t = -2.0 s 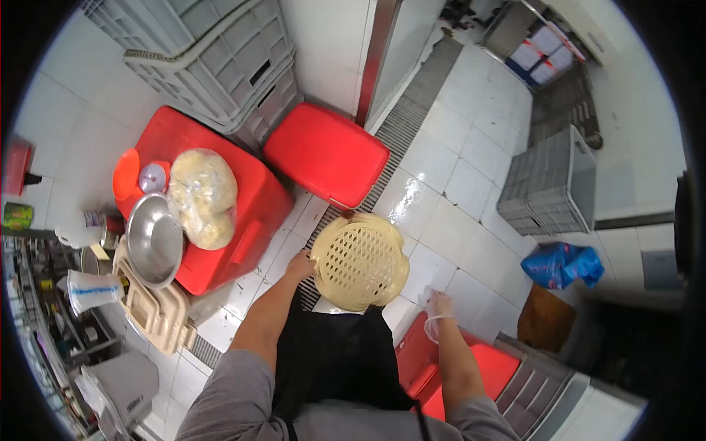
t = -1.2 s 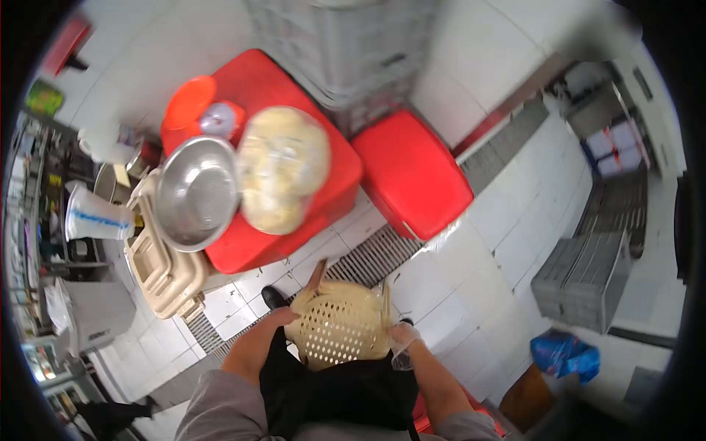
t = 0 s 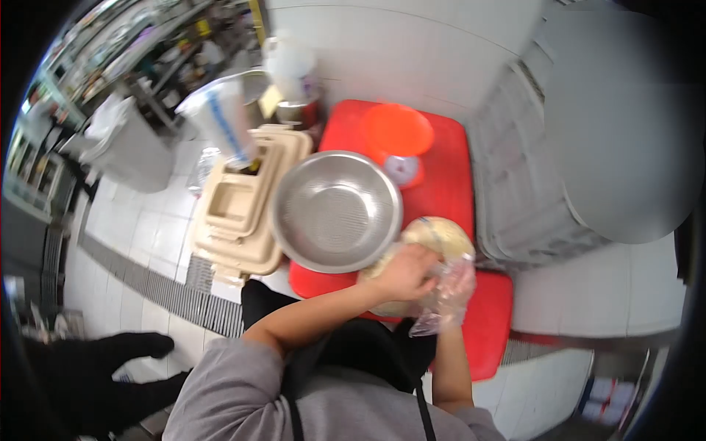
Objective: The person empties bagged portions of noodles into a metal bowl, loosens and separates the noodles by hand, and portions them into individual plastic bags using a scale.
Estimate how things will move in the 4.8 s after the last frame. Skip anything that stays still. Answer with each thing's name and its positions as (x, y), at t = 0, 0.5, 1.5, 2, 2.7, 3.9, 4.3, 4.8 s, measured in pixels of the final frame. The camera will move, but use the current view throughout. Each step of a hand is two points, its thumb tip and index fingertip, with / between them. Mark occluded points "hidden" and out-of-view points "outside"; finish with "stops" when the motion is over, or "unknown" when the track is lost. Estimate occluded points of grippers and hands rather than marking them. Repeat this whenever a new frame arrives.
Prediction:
large clear bag of noodle packs: (421, 259) (412, 265) (418, 271) (439, 238) (451, 225) (447, 235) stops
perforated metal bowl: (336, 212) (336, 212) (336, 212) (336, 212) (336, 212) (336, 244) (364, 258) (359, 264)
small knotted clear noodle bag: hidden hidden hidden hidden hidden (442, 221) (447, 204) (489, 172)
bunch of yellow noodles: hidden hidden hidden hidden hidden (437, 222) (440, 205) (484, 172)
left hand: (434, 281)/(436, 268) (429, 290)/(422, 282) (404, 318)/(398, 307) (403, 325)/(398, 321) (393, 293)/(407, 275) (341, 306)/(350, 295) (364, 323)/(374, 312) (366, 333)/(374, 320)
right hand: (459, 265)/(460, 257) (451, 251)/(451, 249) (449, 237)/(451, 226) (489, 180)/(488, 177) (429, 228)/(436, 227) (470, 206)/(479, 210) (484, 180)/(495, 183) (529, 138)/(543, 149)

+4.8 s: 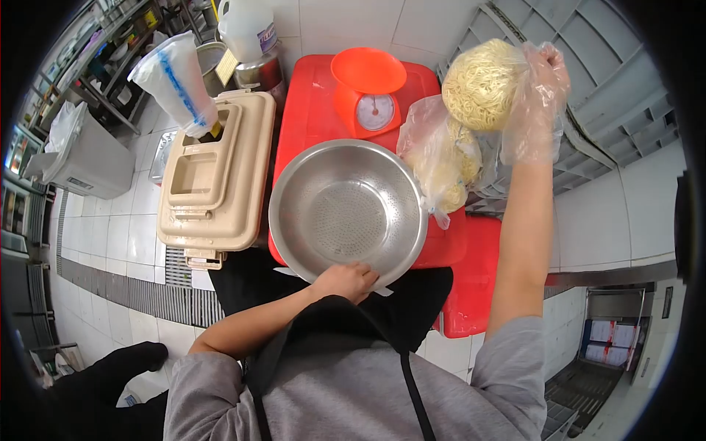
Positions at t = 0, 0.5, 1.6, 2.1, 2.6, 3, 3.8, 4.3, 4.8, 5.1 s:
perforated metal bowl: (347, 215) (343, 218) (328, 244) (343, 208) (342, 207) stops
small knotted clear noodle bag: (488, 85) (392, 187) (343, 230) (338, 193) (328, 200) (320, 197) (328, 208) (344, 188) (349, 186) (351, 195)
bunch of yellow noodles: (482, 86) (382, 199) (342, 234) (337, 196) (326, 203) (315, 205) (324, 221) (345, 193) (349, 189) (349, 198)
left hand: (368, 293)/(375, 277) (309, 211)/(318, 198) (324, 217)/(313, 217) (303, 199)/(299, 197) (284, 196)/(274, 173) (315, 177)/(316, 169) (340, 164)/(335, 171) (307, 191)/(309, 189) (326, 152)/(331, 150) (330, 143)/(328, 146)
right hand: (526, 49)/(542, 60) (412, 113)/(429, 112) (369, 166)/(368, 161) (350, 145)/(345, 131) (357, 225)/(352, 208) (338, 186)/(350, 171) (344, 190)/(357, 167) (376, 153)/(375, 153) (341, 236)/(334, 232) (398, 212)/(397, 200)

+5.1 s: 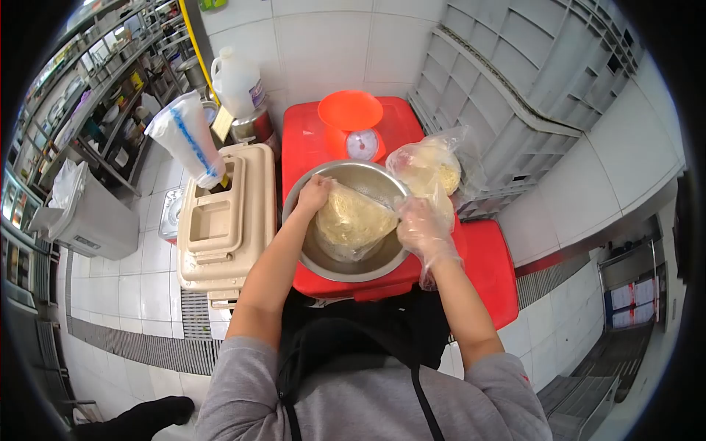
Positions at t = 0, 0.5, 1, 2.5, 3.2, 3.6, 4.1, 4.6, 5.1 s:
small knotted clear noodle bag: (355, 218) (357, 205) (364, 195) (432, 165) stops
bunch of yellow noodles: (354, 220) (359, 230) (348, 231) (325, 222) (327, 228) (329, 229) (328, 212) (341, 227) (338, 228)
left hand: (330, 179)/(327, 182) (369, 124)/(363, 155) (383, 160)/(382, 147) (286, 220)/(276, 203) (288, 232)/(270, 214) (287, 233)/(274, 213) (297, 252)/(278, 232) (292, 242)/(277, 222) (289, 241)/(281, 222)
right hand: (398, 223)/(395, 214) (383, 231)/(385, 192) (393, 177)/(390, 159) (333, 233)/(309, 204) (334, 205)/(335, 171) (360, 242)/(345, 219) (355, 194)/(353, 171) (358, 214)/(350, 192) (362, 212)/(361, 193)

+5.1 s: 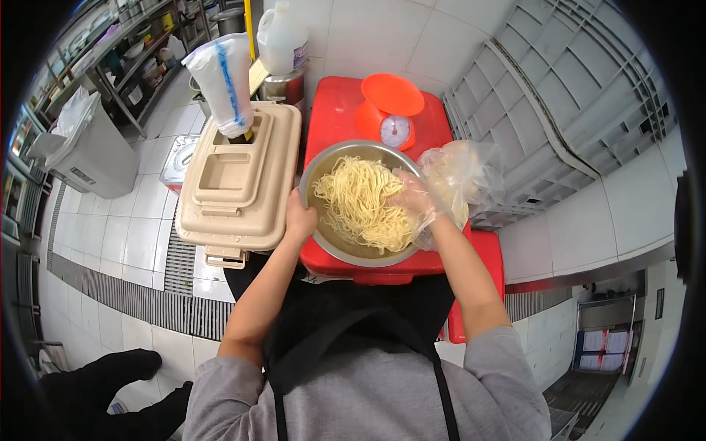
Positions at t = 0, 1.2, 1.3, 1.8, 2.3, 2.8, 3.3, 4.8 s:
bunch of yellow noodles: (362, 205) (356, 203) (357, 203) (366, 191) (355, 204) (361, 203) (361, 203) (383, 178)
left hand: (307, 208)/(303, 187) (311, 212)/(302, 188) (310, 212)/(301, 188) (310, 213)/(300, 190) (307, 213)/(296, 190) (319, 226)/(301, 206) (319, 228)/(301, 206) unknown
right hand: (389, 195)/(391, 176) (368, 235)/(362, 197) (369, 225)/(367, 192) (399, 150)/(402, 125) (378, 218)/(381, 200) (395, 197)/(386, 182) (388, 143)/(385, 141) (490, 61)/(486, 46)

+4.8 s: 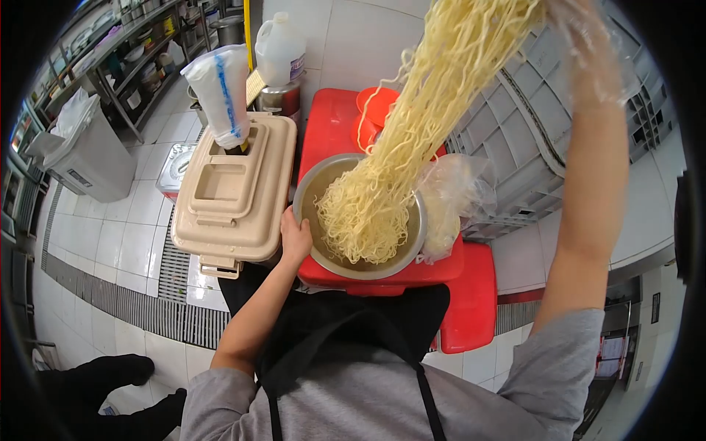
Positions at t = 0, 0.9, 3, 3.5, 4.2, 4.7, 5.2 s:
bunch of yellow noodles: (375, 193) (352, 214) (364, 204) (363, 206) (355, 214) stops
small translucent portion bag: hidden hidden hidden hidden hidden (220, 77) (295, 19)
right hand: (481, 78)/(478, 62) (361, 223)/(349, 196) (406, 162)/(409, 142) (420, 161)/(392, 137) (373, 207)/(373, 178) (352, 231)/(360, 185) (356, 226)/(364, 200)

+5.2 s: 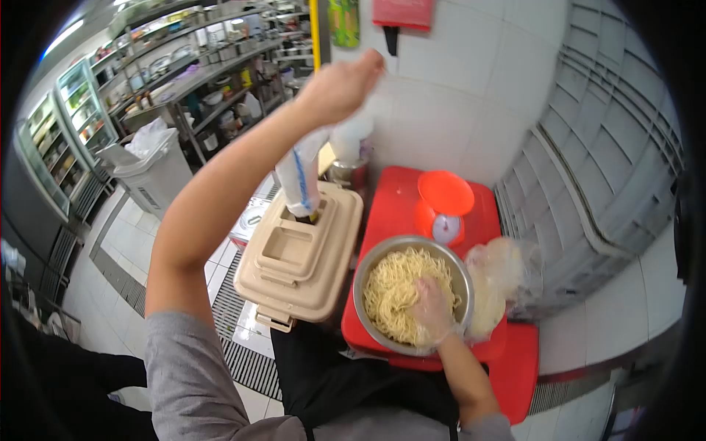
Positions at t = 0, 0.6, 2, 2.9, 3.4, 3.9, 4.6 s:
bunch of yellow noodles: (406, 293) (416, 300) (428, 303) (423, 302) (417, 301) (418, 311) (418, 311)
small translucent portion bag: (359, 121) (370, 271) (344, 254) (397, 246) (420, 253) (400, 265) (394, 276)
left hand: (378, 72)/(372, 63) (352, 241)/(354, 226) (325, 258)/(333, 243) (390, 265)/(405, 241) (415, 292)/(434, 271) (392, 282)/(405, 244) (407, 291)/(414, 258)
right hand: (406, 304)/(416, 281) (439, 298)/(439, 265) (514, 110)/(506, 65) (450, 283)/(450, 264) (443, 268)/(433, 256) (422, 287)/(422, 260) (408, 273)/(407, 274)

